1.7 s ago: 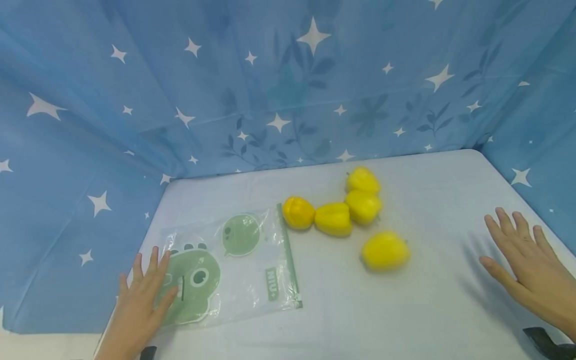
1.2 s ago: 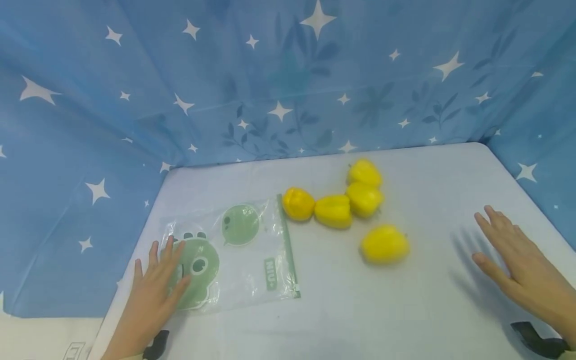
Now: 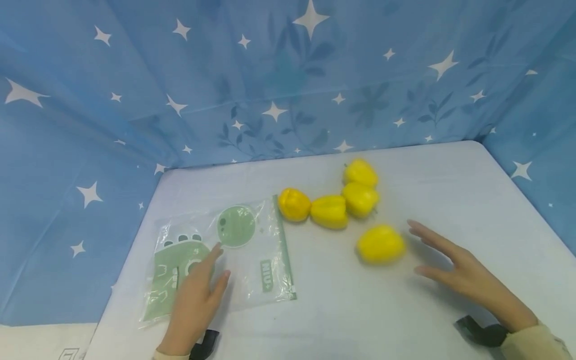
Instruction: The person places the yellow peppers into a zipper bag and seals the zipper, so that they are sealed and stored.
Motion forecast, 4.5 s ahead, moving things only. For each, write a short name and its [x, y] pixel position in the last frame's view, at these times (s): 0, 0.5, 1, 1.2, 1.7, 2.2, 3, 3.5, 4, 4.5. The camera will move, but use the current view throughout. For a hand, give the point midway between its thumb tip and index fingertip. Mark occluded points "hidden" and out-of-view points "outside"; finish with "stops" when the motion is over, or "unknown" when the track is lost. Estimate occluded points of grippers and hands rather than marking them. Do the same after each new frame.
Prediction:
yellow bell pepper: [381, 244] [381, 244] [381, 244] [380, 244] [378, 246] [360, 251] [334, 257] [320, 258] [306, 253] [295, 245]
left hand: [226, 259] [243, 257] [256, 253] [261, 254] [275, 258] [280, 262] [275, 269] [271, 273] stops
right hand: [416, 247] [405, 242] [400, 239] unknown

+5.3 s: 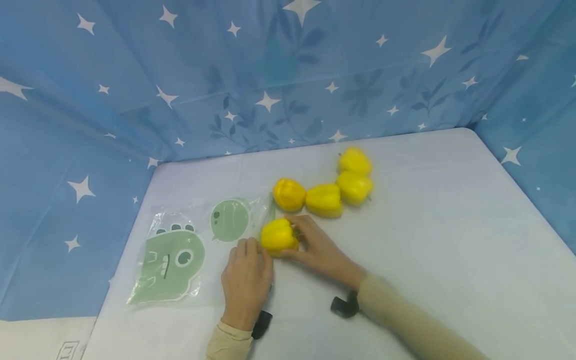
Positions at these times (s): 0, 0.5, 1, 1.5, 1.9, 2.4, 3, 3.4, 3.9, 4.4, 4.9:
yellow bell pepper: [279, 236] [273, 234] [267, 234] [258, 233] [253, 232] [248, 232] stops
right hand: [287, 235] [280, 234] [273, 234] [268, 232] [267, 232] [263, 232] [264, 230] [271, 217] [283, 197] [283, 189] [284, 195]

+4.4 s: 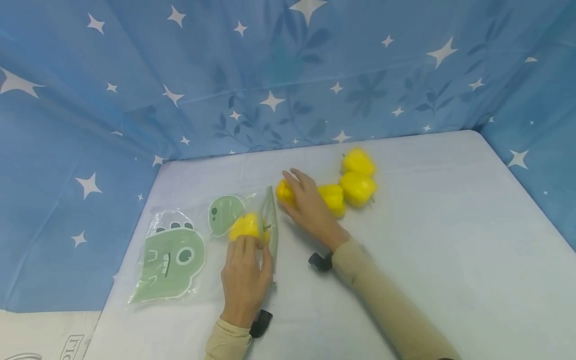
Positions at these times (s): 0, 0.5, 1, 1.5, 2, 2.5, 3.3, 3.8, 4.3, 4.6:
orange-yellow bell pepper: [288, 193] [288, 194] [288, 195] [287, 195] [287, 196] [286, 203] [284, 218] [282, 233] [278, 233] [274, 234]
right hand: [286, 188] [287, 194] [288, 198] [287, 199] [287, 196] [286, 200] [288, 211] [284, 224] [281, 225] [279, 226]

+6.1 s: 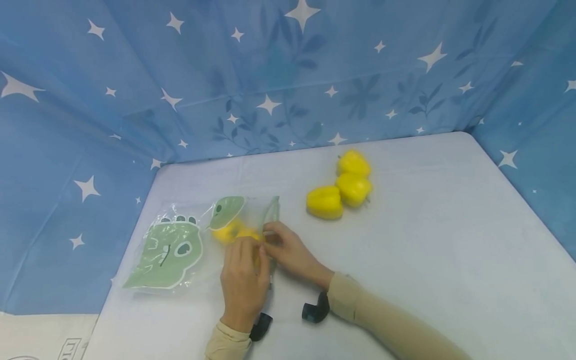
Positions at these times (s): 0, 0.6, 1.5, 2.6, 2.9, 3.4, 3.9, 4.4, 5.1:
right hand: [264, 239] [262, 242] [263, 241] [268, 239] [269, 237] [275, 238] [294, 218] [316, 204] [326, 204]

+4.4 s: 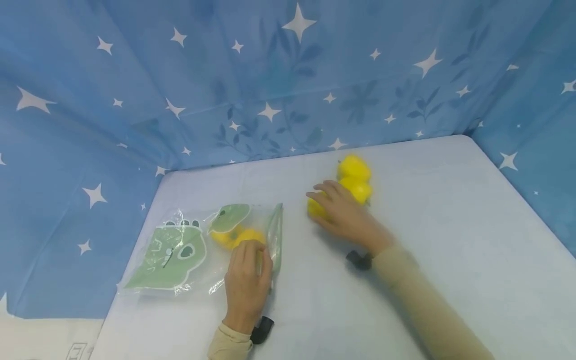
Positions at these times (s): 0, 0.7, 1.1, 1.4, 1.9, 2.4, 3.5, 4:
yellow bell pepper: [320, 206] [320, 206] [318, 206] [316, 207] [306, 217] [294, 231] [278, 245] [271, 244]
right hand: [315, 206] [325, 207] [323, 208] [321, 208] [311, 215] [300, 229] [281, 242] [278, 245]

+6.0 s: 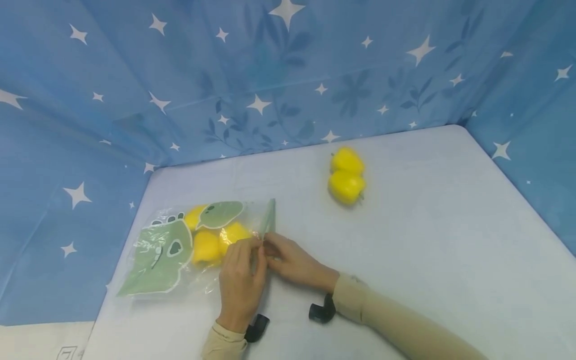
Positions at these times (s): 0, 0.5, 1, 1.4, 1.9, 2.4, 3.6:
yellow bell pepper: [347, 186] [347, 186] [347, 186] [347, 186] [347, 186] [343, 184] [337, 194]
right hand: [260, 248] [264, 250] [289, 216] [312, 192] [334, 180] [347, 179] [345, 191]

